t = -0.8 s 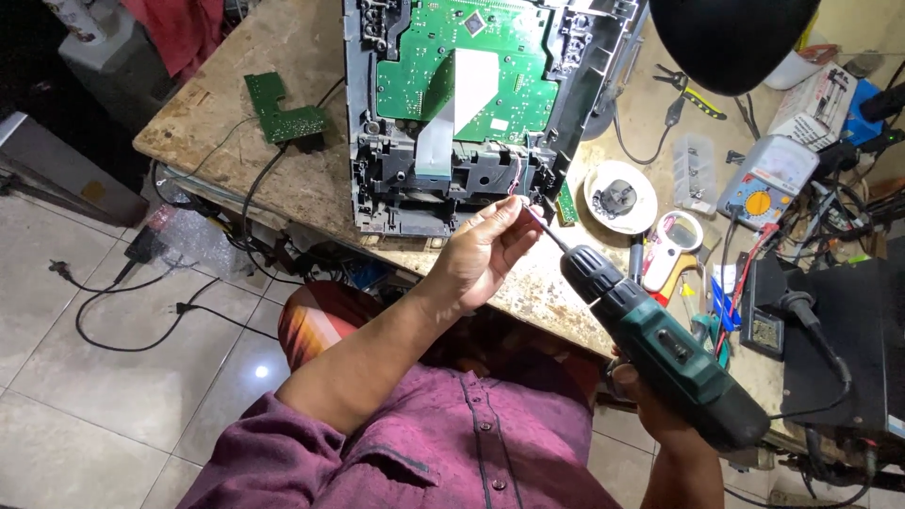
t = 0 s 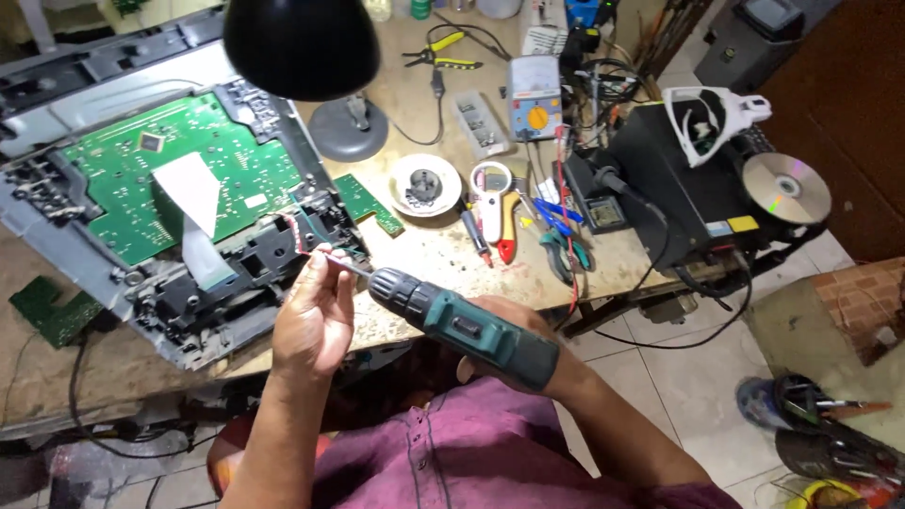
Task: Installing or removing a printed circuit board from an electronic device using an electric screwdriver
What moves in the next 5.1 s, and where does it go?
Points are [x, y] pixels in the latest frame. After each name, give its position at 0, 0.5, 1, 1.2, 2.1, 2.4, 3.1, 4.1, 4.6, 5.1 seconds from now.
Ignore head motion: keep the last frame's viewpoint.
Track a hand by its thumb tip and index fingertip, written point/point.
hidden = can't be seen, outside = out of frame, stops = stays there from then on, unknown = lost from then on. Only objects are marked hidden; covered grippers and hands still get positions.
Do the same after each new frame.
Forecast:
teal and black cordless electric screwdriver: [464, 327] [461, 329] [479, 279] [457, 268] [303, 240] [299, 234] [280, 238] [288, 233] [439, 291] [554, 293]
left hand: [317, 260]/[327, 248] [286, 267]/[311, 258] [264, 275]/[263, 254] [244, 260]/[228, 228] [151, 138]/[52, 130] [204, 127]/outside [168, 130]/outside [159, 125]/outside [141, 109]/outside [139, 222]/outside
right hand: [449, 381]/[449, 322] [443, 363]/[449, 315] [466, 320]/[462, 298] [440, 316]/[441, 293] [298, 290]/[312, 255] [292, 282]/[315, 253] [274, 286]/[294, 252] [285, 284]/[307, 252] [432, 330]/[442, 317] [537, 326]/[537, 313]

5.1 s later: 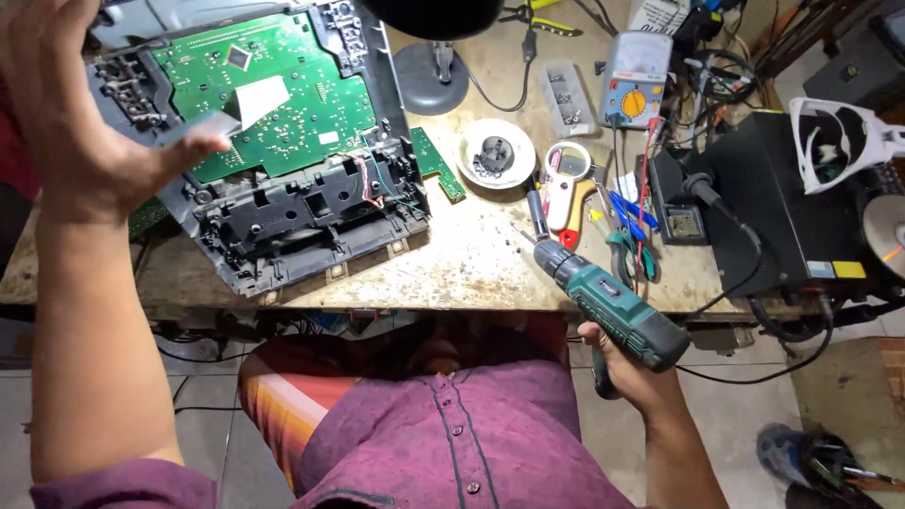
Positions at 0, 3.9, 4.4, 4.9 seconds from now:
teal and black cordless electric screwdriver: [611, 301] [499, 79] stops
right hand: [586, 331]/[587, 317] [509, 106]/[517, 59] [512, 113]/[514, 68] [513, 241]/[528, 214]

